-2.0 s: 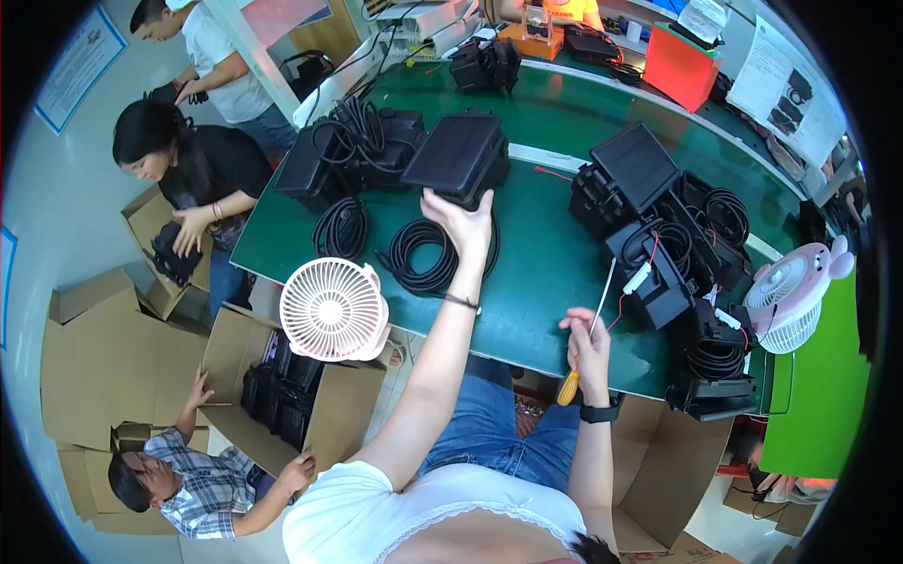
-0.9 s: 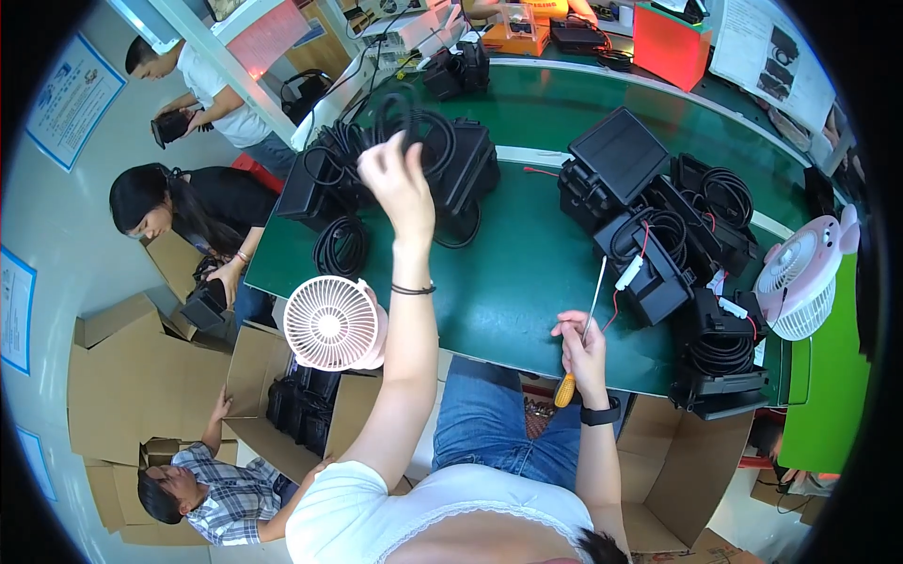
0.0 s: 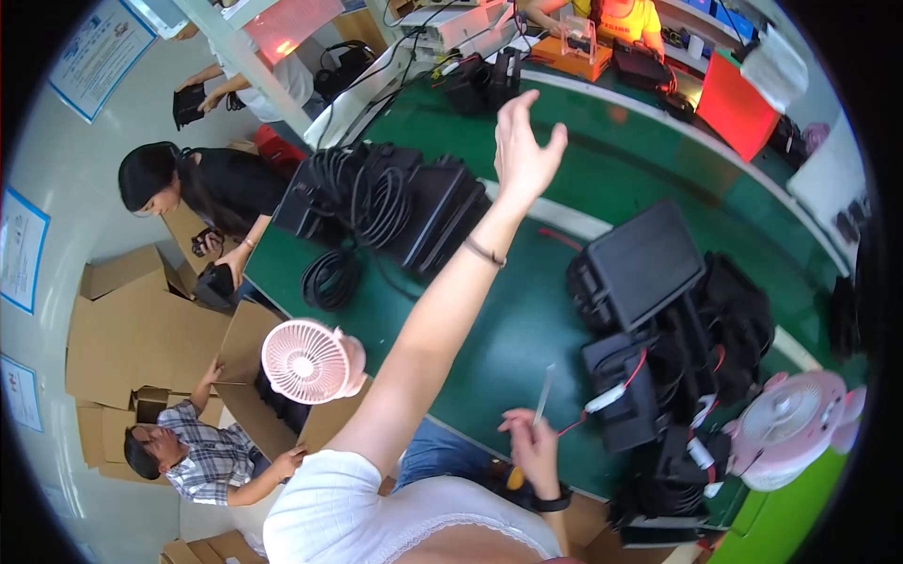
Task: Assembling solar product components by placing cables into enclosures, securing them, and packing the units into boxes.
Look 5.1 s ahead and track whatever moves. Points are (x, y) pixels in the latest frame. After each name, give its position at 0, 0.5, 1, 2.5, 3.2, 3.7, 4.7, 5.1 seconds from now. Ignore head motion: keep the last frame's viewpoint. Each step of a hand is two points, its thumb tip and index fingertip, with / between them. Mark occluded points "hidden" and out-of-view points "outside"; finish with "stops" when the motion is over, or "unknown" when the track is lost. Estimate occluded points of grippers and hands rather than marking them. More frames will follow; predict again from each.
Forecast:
yellow-handled screwdriver: (533, 430) (514, 418) (526, 416) (585, 447) (573, 449) (569, 454) (572, 448) (578, 451)
black solar panel box: (480, 82) (478, 80) (516, 71) (528, 405) (527, 409) (526, 406) (523, 412) (512, 419)
coiled black cable: hidden hidden hidden (508, 393) (450, 400) (438, 331) stops
left hand: (557, 136)/(529, 98) (501, 93)/(480, 93) (483, 73)/(494, 85) (491, 393)/(483, 354) (420, 409)/(397, 404) (429, 406)/(450, 409) (494, 473)/(509, 422) (479, 468)/(517, 436)
right hand: (517, 421)/(509, 416) (495, 432)/(490, 426) (508, 420)/(503, 414) (600, 434)/(614, 402) (607, 410)/(596, 408) (608, 412)/(599, 406) (603, 415)/(592, 408) (603, 422)/(605, 398)

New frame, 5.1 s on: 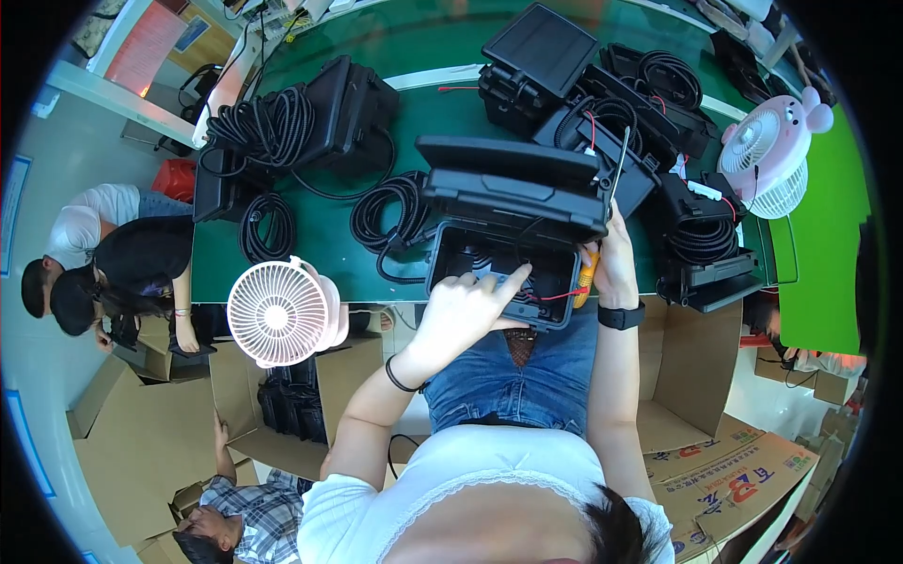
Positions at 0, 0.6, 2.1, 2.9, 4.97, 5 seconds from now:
yellow-handled screwdriver: (595, 247) (604, 233) (600, 220) (600, 221) (587, 269) (588, 264)
black solar panel box: (511, 237) (509, 236) (496, 225) (494, 227) (478, 242) (477, 242)
left hand: (512, 326)/(527, 265) (511, 323)/(518, 265) (464, 271)/(429, 253) (444, 268)/(437, 255) (437, 268)/(397, 225) (435, 268)/(396, 224)
right hand: (599, 202)/(586, 183) (607, 191)/(586, 170) (561, 219)/(575, 165) (560, 217)/(575, 164) (553, 255)/(549, 226) (550, 252)/(547, 223)

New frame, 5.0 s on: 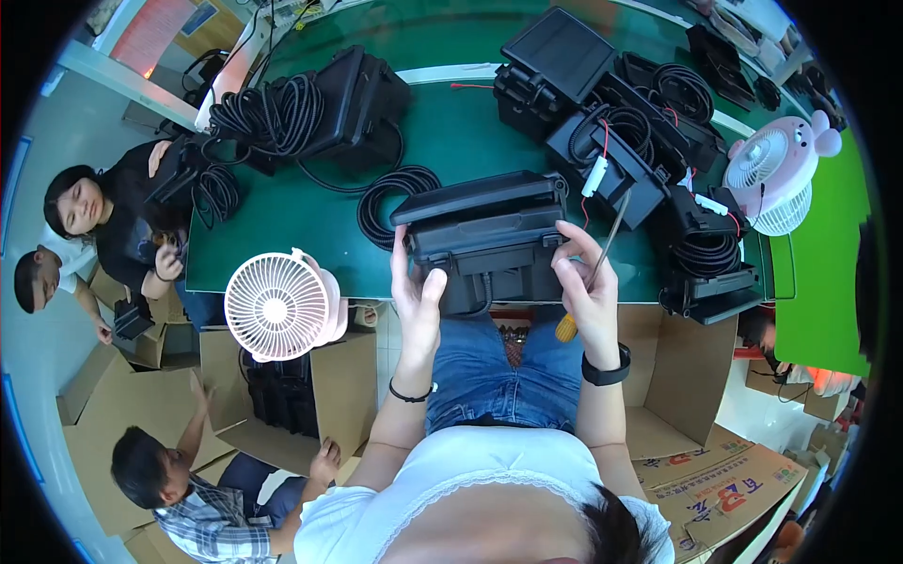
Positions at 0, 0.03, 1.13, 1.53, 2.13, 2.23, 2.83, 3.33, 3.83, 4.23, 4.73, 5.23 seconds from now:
yellow-handled screwdriver: (593, 275) (593, 270) (577, 252) (577, 255) (587, 265) (585, 262) (555, 255) (530, 286) (520, 289) (518, 288) (516, 309) (500, 314)
black solar panel box: (484, 243) (483, 242) (487, 251) (494, 245) (480, 256) (476, 256) (463, 217) (471, 203) stops
left hand: (441, 267)/(401, 222) (439, 267)/(400, 221) (435, 268)/(401, 230) (499, 269)/(495, 205) (501, 305)/(515, 278) (500, 304)/(512, 280) (457, 209)/(450, 185) (454, 201)/(447, 179) stops
right hand: (559, 260)/(556, 230) (556, 256)/(554, 227) (541, 268)/(550, 214) (539, 257)/(552, 202) (567, 236)/(578, 217) (564, 234)/(580, 211) (558, 266)/(559, 256) (529, 286)/(528, 279) (522, 286)/(508, 292) (515, 287)/(498, 296) (514, 293)/(497, 307) (497, 304)/(482, 311)

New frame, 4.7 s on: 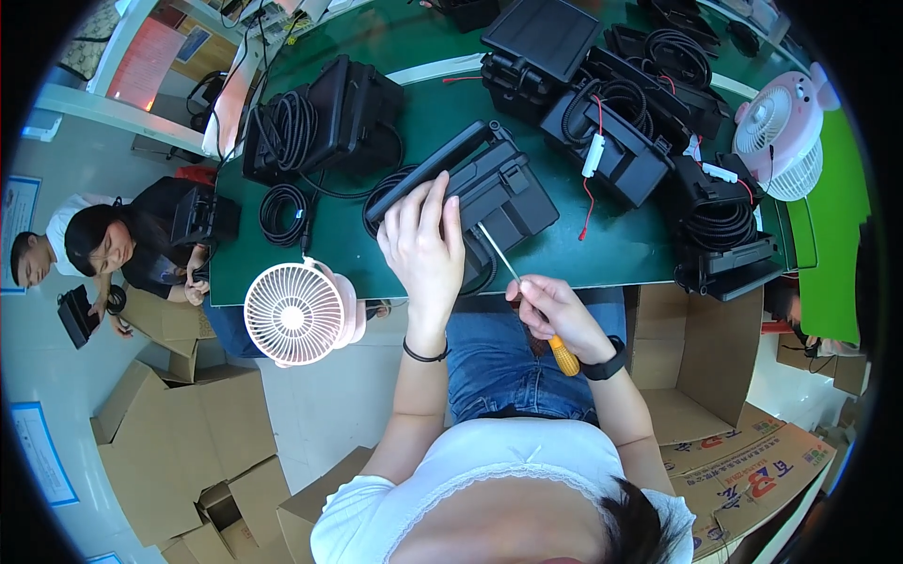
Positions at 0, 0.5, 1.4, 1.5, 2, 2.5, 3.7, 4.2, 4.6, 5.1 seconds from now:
yellow-handled screwdriver: (529, 299) (513, 305) (592, 272) (582, 271) (599, 280) (605, 261) (563, 244) (565, 248) (554, 250) (554, 260)
black solar panel box: (473, 195) (475, 195) (492, 290) (483, 287) (497, 269) (497, 246) (197, 228) (225, 197) (213, 207) (213, 207)
coiled black cable: (388, 200) (388, 200) (388, 200) (388, 200) (382, 216) (484, 275) (161, 240) (198, 187) stops
black solar panel box: (468, 13) (468, 13) (468, 13) (468, 13) (468, 13) (468, 13) (468, 13) (468, 13) (468, 13) outside
left hand: (451, 201)/(444, 178) (450, 200)/(442, 178) (471, 344)/(471, 333) (426, 344)/(416, 333) (412, 243)/(394, 221) (494, 305)/(499, 274) (184, 235)/(160, 246) (228, 184)/(196, 181) (196, 151)/(172, 139) (388, 14)/(364, 27)
right hand: (526, 283)/(510, 299) (509, 296)/(495, 304) (587, 279)/(575, 220) (573, 288)/(563, 227) (586, 269)/(583, 232) (591, 241)/(587, 214) (542, 229)/(534, 223) (542, 236)/(537, 225) (533, 237)/(525, 231) (540, 249)/(526, 253)

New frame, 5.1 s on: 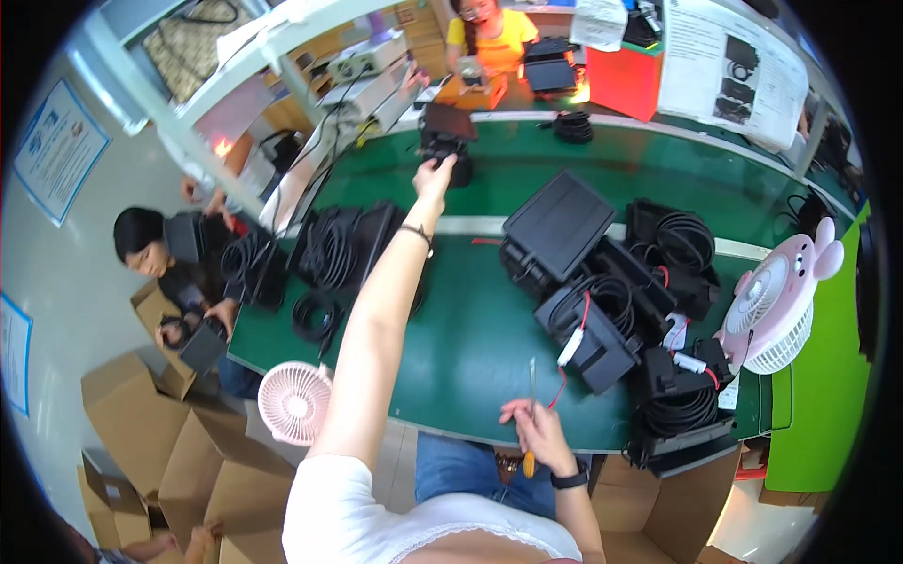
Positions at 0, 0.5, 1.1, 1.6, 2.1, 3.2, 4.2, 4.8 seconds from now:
yellow-handled screwdriver: (532, 420) (535, 425) (550, 420) (513, 462) (582, 440) (571, 432) stops
black solar panel box: (446, 141) (465, 132) (453, 187) (472, 376) (539, 363) (510, 371) (505, 383) (502, 381)
coiled black cable: hidden hidden hidden hidden (493, 403) (496, 419) (392, 362) (392, 362)
left hand: (463, 156)/(442, 158) (457, 132)/(440, 157) (433, 223)/(436, 209) (453, 436)/(433, 402) (456, 430)/(449, 418) (420, 336)/(417, 334) (420, 412)/(422, 405) (455, 443)/(459, 440)
right hand: (523, 408)/(511, 408) (522, 414)/(511, 415) (541, 407)/(528, 392) (504, 455)/(518, 414) (579, 424)/(608, 394) (552, 439)/(574, 377) (548, 442)/(564, 383) (545, 436)/(558, 382)

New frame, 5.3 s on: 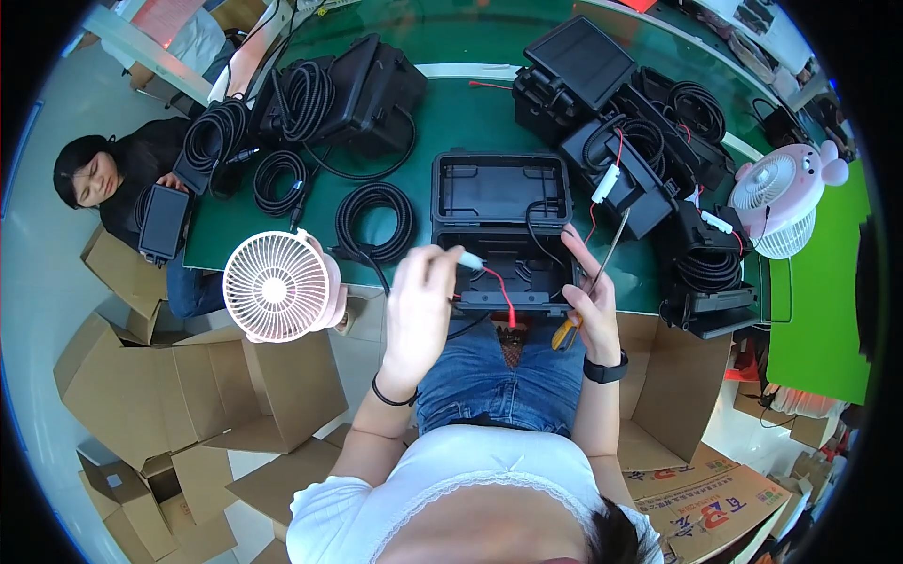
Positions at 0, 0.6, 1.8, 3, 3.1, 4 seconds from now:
yellow-handled screwdriver: (591, 286) (598, 267) (602, 260) (577, 258) (578, 254) (595, 272)
black solar panel box: (505, 233) (497, 256) (498, 245) (488, 215) stops
left hand: (451, 268)/(454, 249) (480, 347)/(465, 316) (474, 334)/(450, 299) (467, 254)/(415, 233) (460, 251)/(420, 236) (447, 241)/(394, 198)
right hand: (568, 292)/(564, 237) (561, 257)/(580, 219) (559, 253)/(582, 193) (526, 282)/(570, 214) (527, 280)/(572, 209) (554, 263)/(569, 243)

